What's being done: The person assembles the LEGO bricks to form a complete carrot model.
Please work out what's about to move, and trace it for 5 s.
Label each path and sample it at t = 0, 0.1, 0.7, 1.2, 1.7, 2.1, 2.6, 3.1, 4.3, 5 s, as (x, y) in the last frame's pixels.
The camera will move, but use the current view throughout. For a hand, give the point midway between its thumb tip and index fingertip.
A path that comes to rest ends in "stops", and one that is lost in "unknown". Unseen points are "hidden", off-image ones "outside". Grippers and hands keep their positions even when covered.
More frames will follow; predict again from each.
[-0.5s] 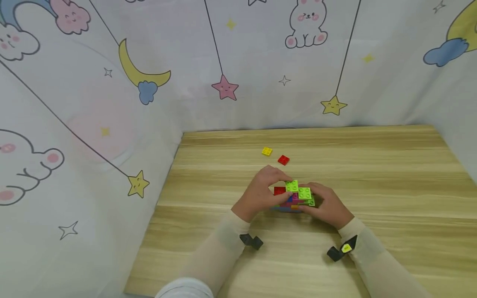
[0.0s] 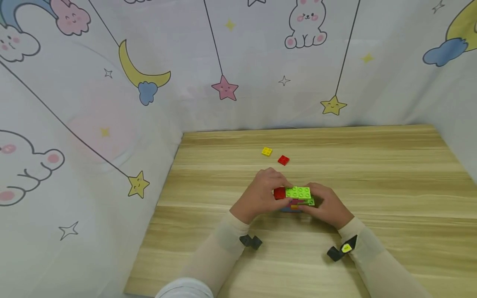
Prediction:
yellow square brick: (267, 151) (267, 151) (267, 151) (267, 151) (267, 151) (267, 151) (269, 153) (265, 161) (275, 193) (274, 192)
left hand: (288, 194) (287, 194) (288, 195) (288, 195) (279, 178) (260, 157) (264, 152) (263, 161) (271, 193) (271, 193)

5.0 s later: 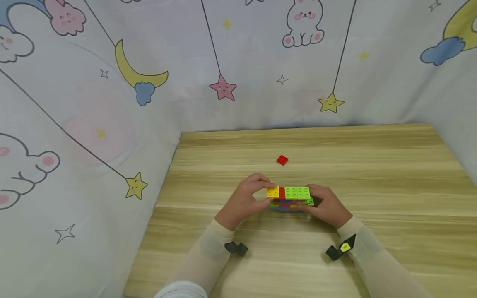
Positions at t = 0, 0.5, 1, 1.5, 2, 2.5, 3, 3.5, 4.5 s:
red square brick: (282, 160) (282, 160) (282, 160) (282, 160) (281, 161) (288, 163) (306, 179) (306, 191) (304, 192)
left hand: (270, 193) (272, 189) (275, 201) stops
right hand: (292, 201) (291, 201) (306, 179) (290, 164) (275, 164) (280, 164) (301, 179) (300, 193) (299, 197)

